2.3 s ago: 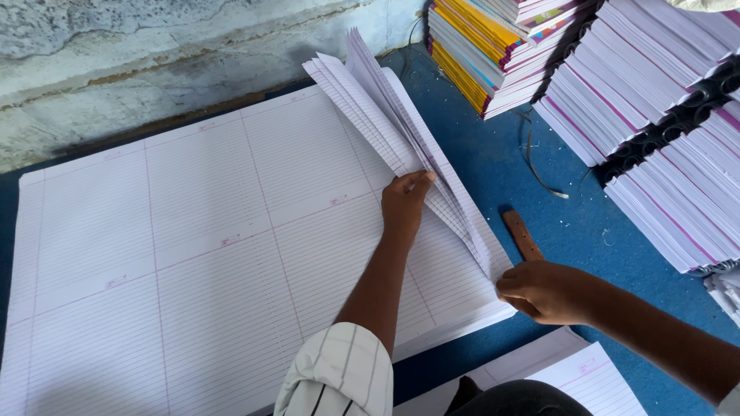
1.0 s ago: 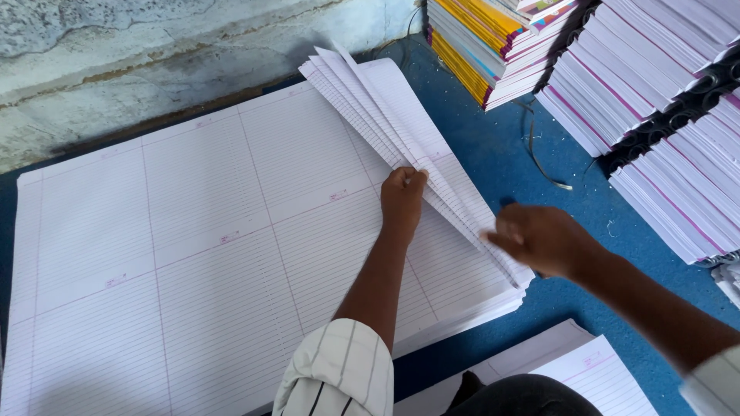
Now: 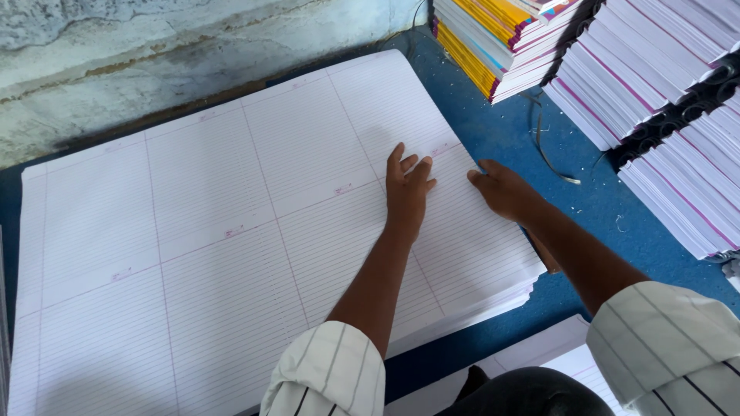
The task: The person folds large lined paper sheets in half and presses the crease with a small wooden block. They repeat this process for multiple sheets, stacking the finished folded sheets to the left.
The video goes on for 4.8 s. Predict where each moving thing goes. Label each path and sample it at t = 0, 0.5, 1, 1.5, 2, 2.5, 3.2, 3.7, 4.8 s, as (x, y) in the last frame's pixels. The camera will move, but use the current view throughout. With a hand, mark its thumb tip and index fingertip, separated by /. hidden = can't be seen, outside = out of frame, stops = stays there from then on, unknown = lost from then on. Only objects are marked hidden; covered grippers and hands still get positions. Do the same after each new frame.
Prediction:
bunch of large lined paper sheets: (277, 222) (281, 219) (274, 224) (251, 240) (262, 233) (218, 250) (158, 275) (144, 283) (146, 281)
left hand: (428, 158)/(401, 145) (415, 173)/(406, 159) (402, 146)/(404, 171) (325, 169)/(323, 182) (228, 230)/(227, 247) (143, 280)/(139, 287) (53, 318)/(45, 324) (29, 330)/(22, 335) (22, 332)/(22, 338)
right hand: (472, 172)/(478, 171) (483, 187)/(486, 178) (434, 167)/(449, 170) (333, 202)/(352, 207) (292, 231)/(309, 226) (277, 236)/(298, 195) (228, 254)/(242, 206) (220, 257)/(234, 208) (227, 237)/(237, 198)

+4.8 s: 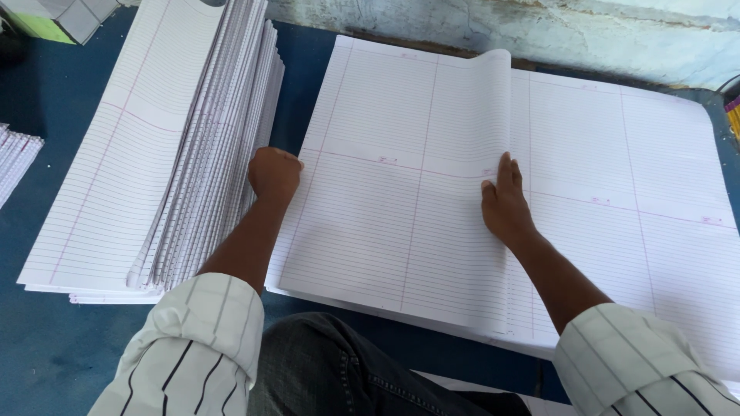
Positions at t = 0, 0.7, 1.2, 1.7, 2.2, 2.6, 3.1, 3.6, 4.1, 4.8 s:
small brown wooden block: outside outside outside outside outside outside outside outside (560, 233) (570, 226)
left hand: (299, 162)/(297, 167) (343, 168)/(312, 163) (364, 169)/(393, 135) (403, 202)/(405, 164) (415, 218)/(398, 168) (410, 219)/(394, 163) (413, 219)/(410, 166) (412, 213)/(444, 174) (436, 240)/(444, 177) (443, 237)/(447, 178)
right hand: (488, 183)/(510, 156) (480, 191)/(488, 165) (484, 190)/(491, 165) (575, 193)/(581, 181) outside (738, 358)/outside outside (676, 209)/(671, 187) (514, 230)/(499, 202) (520, 231)/(519, 203)

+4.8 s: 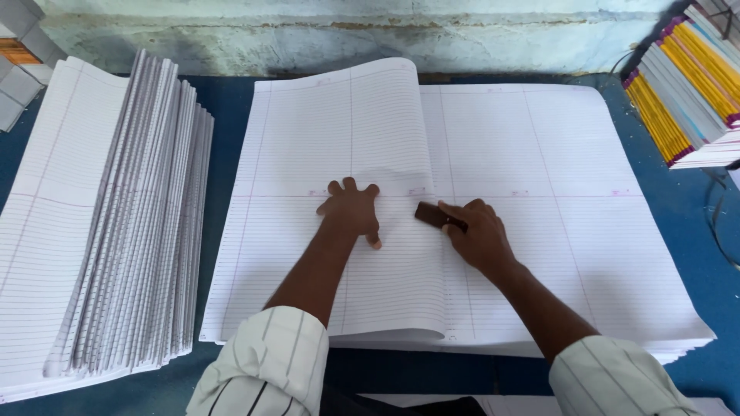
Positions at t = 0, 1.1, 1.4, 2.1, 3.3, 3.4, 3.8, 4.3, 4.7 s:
small brown wooden block: (449, 221) (431, 115) (426, 101) (421, 84) (437, 166) (439, 174) (443, 209) (453, 258) (464, 296)
left hand: (377, 249)/(374, 192) (379, 248)/(374, 191) (379, 249)/(373, 189) (374, 251)/(371, 188) (378, 252)/(373, 191) (379, 253)/(370, 191) (376, 249)/(359, 219) (378, 245)/(357, 226) (379, 245)/(357, 225)
right hand: (446, 229)/(440, 204) (435, 134)/(437, 116) (431, 120)/(435, 104) (427, 101)/(433, 84) (435, 175)/(432, 155) (436, 184)/(433, 162) (439, 213)/(433, 191) (448, 258)/(434, 237) (462, 292)/(440, 273)

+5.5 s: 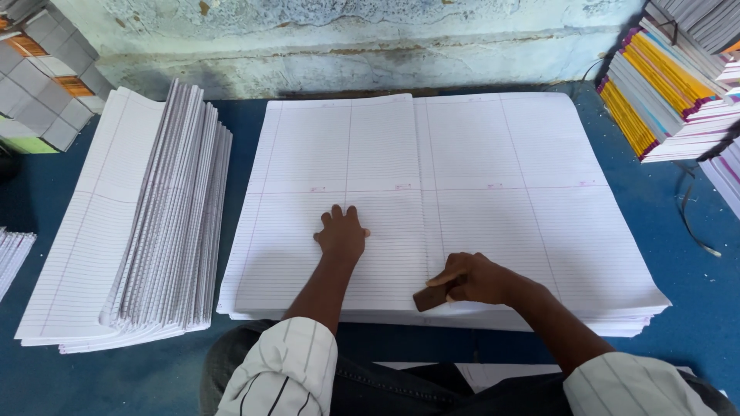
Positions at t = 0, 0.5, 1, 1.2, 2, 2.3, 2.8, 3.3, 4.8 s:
bunch of large lined paper sheets: (335, 196) (332, 196) (332, 196) (333, 196) (340, 197) (341, 196) (407, 199) (447, 192) (412, 193)
small brown wooden block: (442, 294) (510, 221) (546, 226) stops
left hand: (368, 232)/(351, 214) (367, 233)/(349, 209) (368, 232)/(349, 211) (368, 233)/(349, 211) (361, 230)/(350, 213) (341, 219)/(337, 215) (312, 222)/(299, 213) (356, 219)/(347, 211) (356, 218)/(352, 214)
right hand: (449, 299)/(430, 286) (513, 219)/(509, 199) (557, 231)/(555, 224) (530, 221)/(535, 207) (411, 192)/(425, 196) (416, 187)/(417, 199) (490, 182)/(493, 188) (521, 170)/(530, 169) (440, 198)/(448, 171)

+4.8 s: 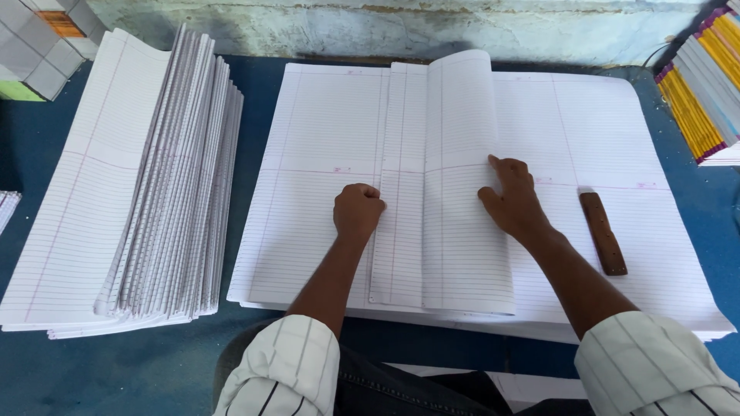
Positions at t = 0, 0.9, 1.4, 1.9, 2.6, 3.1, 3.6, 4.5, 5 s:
bunch of large lined paper sheets: (449, 183) (432, 180) stops
small brown wooden block: (602, 233) (602, 233) (602, 233) (602, 233) (602, 233) (602, 233) (602, 233) (600, 232) (562, 201)
left hand: (383, 205)/(378, 200) (391, 205)/(377, 200) (384, 204)/(377, 197) (383, 206)/(377, 199) (382, 205)/(377, 200) (381, 206)/(376, 198) (394, 203)/(393, 197) (406, 213)/(396, 179) (409, 216)/(400, 170)
right hand: (482, 191)/(492, 160) (426, 203)/(454, 165) (418, 207)/(445, 168) (416, 212)/(442, 172) (417, 212)/(440, 175) (417, 212)/(439, 178) (421, 211)/(438, 177) (582, 218)/(604, 215) (554, 204)/(561, 201)

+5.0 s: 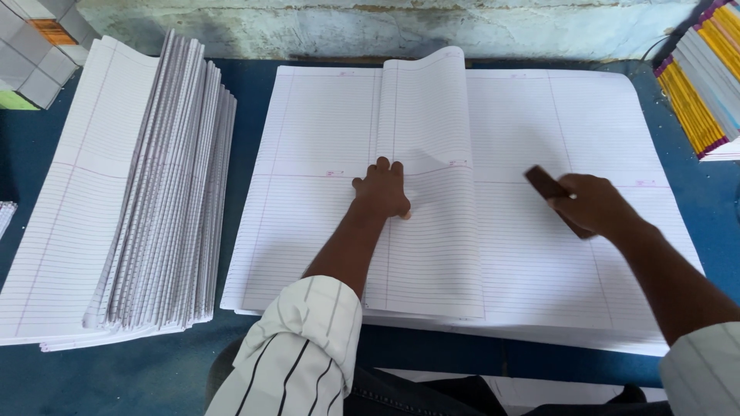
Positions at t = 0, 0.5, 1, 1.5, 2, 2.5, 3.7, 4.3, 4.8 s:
small brown wooden block: (560, 201) (474, 197) (478, 197) (473, 158) (468, 121) (464, 95) (466, 99) (477, 141) (484, 182)
left hand: (405, 219)/(395, 172) (406, 220)/(408, 171) (403, 220)/(407, 165) (402, 221)/(406, 169) (401, 222)/(407, 165) (398, 219)/(405, 167) (398, 213)/(404, 166) (399, 224)/(389, 174) (402, 227)/(381, 180)
right hand: (552, 204)/(558, 201) (473, 205)/(462, 182) (478, 208)/(472, 184) (474, 169)/(470, 147) (466, 134)/(466, 115) (464, 107)/(467, 89) (464, 111)/(465, 93) (475, 151)/(471, 132) (481, 189)/(474, 168)

